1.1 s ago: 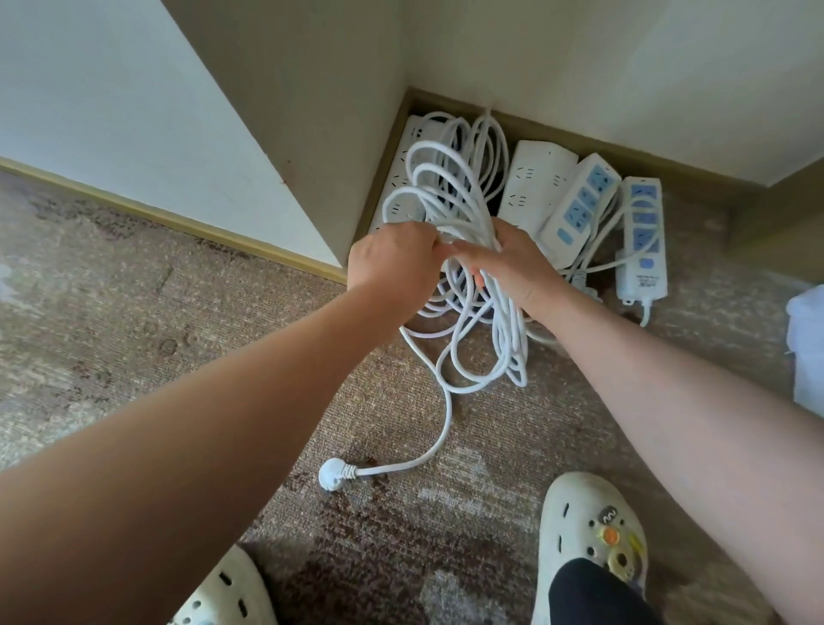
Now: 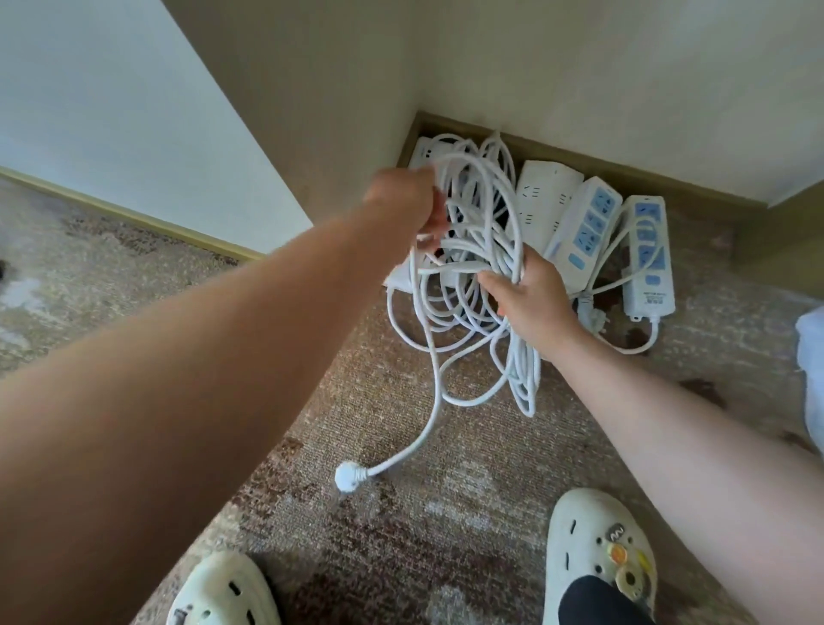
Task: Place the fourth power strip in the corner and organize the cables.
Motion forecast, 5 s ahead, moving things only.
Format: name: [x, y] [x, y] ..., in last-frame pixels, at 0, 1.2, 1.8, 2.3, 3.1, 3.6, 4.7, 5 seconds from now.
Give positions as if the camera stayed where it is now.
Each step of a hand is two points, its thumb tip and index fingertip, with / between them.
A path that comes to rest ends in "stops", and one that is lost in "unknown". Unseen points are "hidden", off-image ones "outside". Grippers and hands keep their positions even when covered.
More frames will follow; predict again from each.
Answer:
coiled white power cable with plug: [489, 271] [490, 276] [482, 283] [484, 281] [488, 279] [478, 280] [470, 218] [467, 236]
white power strip with blue sockets: [586, 233] [586, 233] [586, 233] [586, 233] [586, 233] [586, 233] [593, 203] [567, 212]
left hand: [430, 170]/[444, 197] [432, 218]/[444, 223] [396, 361]/[406, 370] [407, 359]/[391, 366] [533, 276]/[494, 263] [525, 254]/[501, 276] [506, 191]/[483, 187] [503, 202]/[428, 145]
right hand: [482, 268]/[485, 263] [464, 281]/[473, 261] [467, 292]/[469, 287] [472, 288]/[479, 283] [476, 292]/[464, 284] [488, 307]/[487, 274] [556, 235]/[592, 209] [534, 249]/[573, 214]

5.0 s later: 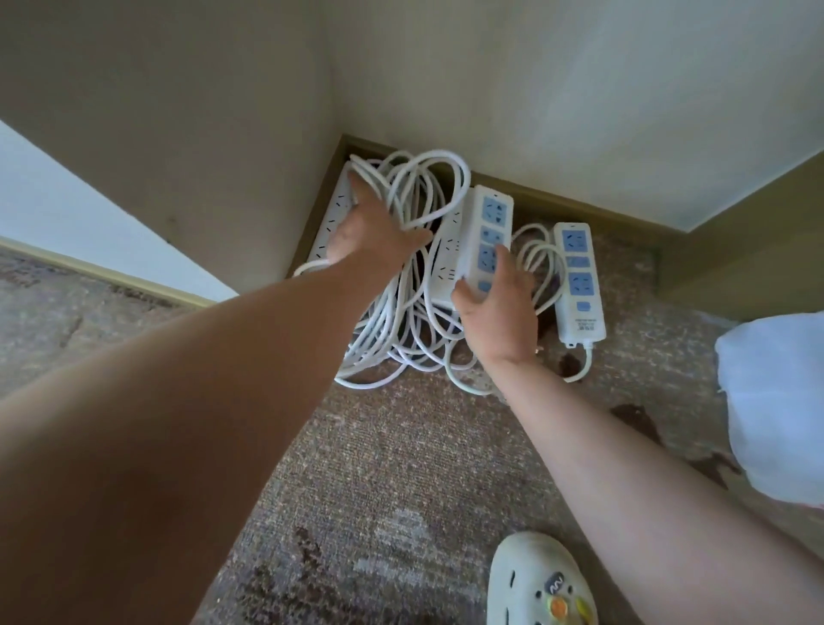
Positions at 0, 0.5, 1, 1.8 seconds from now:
left hand: [427, 230]/[347, 170] [404, 280]/[416, 219] [409, 246]/[414, 199] [430, 316]/[429, 245]
right hand: [460, 278]/[499, 241] [454, 286]/[490, 251] [455, 276]/[492, 240] [478, 292]/[484, 249]

